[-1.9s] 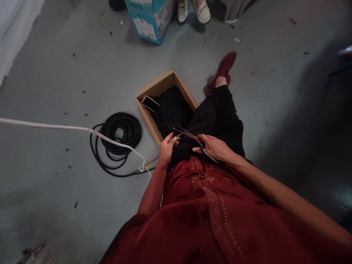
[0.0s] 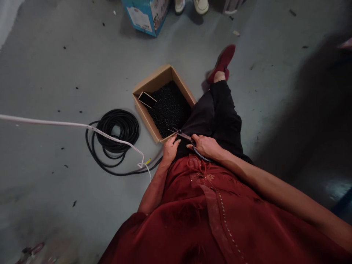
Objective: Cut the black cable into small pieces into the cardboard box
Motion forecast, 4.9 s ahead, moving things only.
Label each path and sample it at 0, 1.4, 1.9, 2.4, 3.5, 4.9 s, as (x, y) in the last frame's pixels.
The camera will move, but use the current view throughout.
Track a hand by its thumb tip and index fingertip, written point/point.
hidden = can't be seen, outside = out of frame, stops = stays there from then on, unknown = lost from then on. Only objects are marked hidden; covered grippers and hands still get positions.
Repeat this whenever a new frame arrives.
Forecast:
large black-handled scissors: (190, 139) (188, 138) (190, 137) (199, 133) (205, 138) (189, 139)
coiled black cable: (115, 144) (115, 144) (115, 144) (114, 145) (115, 149) (108, 163)
left hand: (180, 140)/(181, 134) (179, 140)/(177, 137) (175, 137)/(174, 133) (179, 135)/(178, 126) (177, 133)/(175, 124) (175, 140)/(175, 131)
right hand: (187, 145)/(194, 142) (186, 144)/(193, 140) (188, 144)/(195, 141) (194, 139)/(194, 133) (204, 148)/(204, 137) (189, 153)/(189, 139)

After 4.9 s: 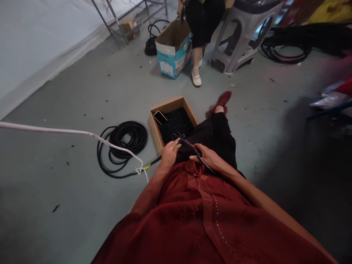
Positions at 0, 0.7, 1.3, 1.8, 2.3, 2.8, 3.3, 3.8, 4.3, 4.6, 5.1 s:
large black-handled scissors: (193, 147) (193, 150) (193, 150) (191, 148) (190, 148) (191, 148) (195, 147) (197, 140) (197, 132) (199, 132) (201, 135)
left hand: (181, 145)/(182, 139) (182, 147)/(182, 141) (181, 147)/(182, 143) (181, 146)/(183, 144) (181, 147)/(183, 148) (181, 147)/(183, 150) (179, 145)/(182, 144) (183, 147)/(183, 140) (187, 154)/(190, 150) (190, 155)/(192, 151) (184, 150)/(183, 141)
right hand: (191, 157)/(192, 147) (190, 155)/(191, 152) (189, 154)/(192, 154) (189, 153)/(192, 153) (189, 153)/(193, 152) (190, 153)/(193, 152) (192, 150)/(195, 151) (193, 149)/(194, 145) (191, 148)/(191, 137) (192, 146)/(193, 136) (197, 143)/(197, 139)

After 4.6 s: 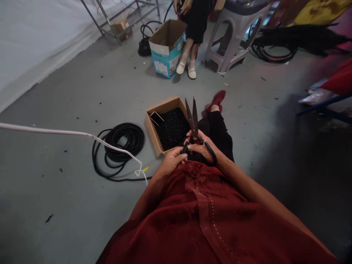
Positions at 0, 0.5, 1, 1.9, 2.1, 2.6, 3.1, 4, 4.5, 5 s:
large black-handled scissors: (194, 132) (197, 134) (196, 150) (194, 149) (193, 149) (191, 148) (189, 148) (195, 148) stops
left hand: (187, 155)/(189, 151) (180, 150)/(179, 142) (178, 150)/(177, 140) (179, 152)/(179, 142) (179, 152)/(180, 142) (179, 151)/(180, 145) (177, 150)/(178, 147) (176, 145)/(178, 142) (176, 144)/(178, 141) (179, 148)/(180, 143)
right hand: (188, 147)/(189, 136) (194, 143)/(193, 139) (195, 159)/(194, 149) (191, 160)/(191, 148) (190, 157)/(191, 151) (190, 155)/(192, 152) (188, 154)/(191, 152) (191, 152)/(194, 152) (194, 157)/(194, 149) (193, 160)/(193, 150)

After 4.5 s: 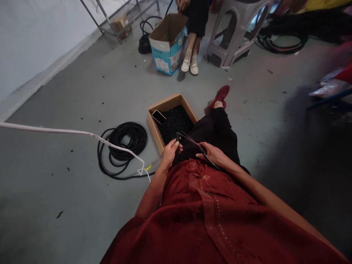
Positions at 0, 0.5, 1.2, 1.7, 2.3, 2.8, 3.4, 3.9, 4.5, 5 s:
left hand: (179, 142)/(180, 139) (182, 146)/(183, 141) (184, 147)/(184, 141) (184, 148)/(185, 143) (182, 148)/(183, 145) (180, 146)/(183, 145) (180, 145)/(178, 137) (183, 146)/(183, 142) (179, 144)/(180, 140) (180, 144)/(179, 139)

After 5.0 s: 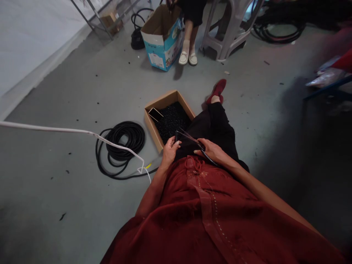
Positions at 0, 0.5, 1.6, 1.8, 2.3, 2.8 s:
large black-handled scissors: (196, 142) (194, 143) (193, 142) (192, 143) (191, 144) (188, 145)

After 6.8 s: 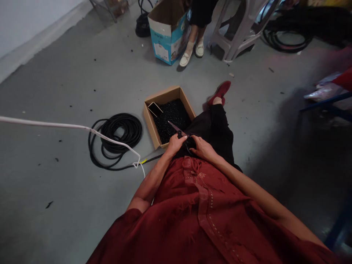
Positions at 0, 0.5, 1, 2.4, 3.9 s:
large black-handled scissors: (182, 133) (193, 133) (198, 129) (192, 141) (189, 141)
left hand: (186, 137)/(186, 138) (182, 136)/(180, 130) (182, 139)/(182, 132) (181, 140)/(182, 134) (180, 146)/(179, 139)
right hand: (192, 149)/(191, 137) (194, 144)/(196, 131) (198, 134)/(194, 133) (191, 151)/(191, 142) (188, 148)/(192, 146)

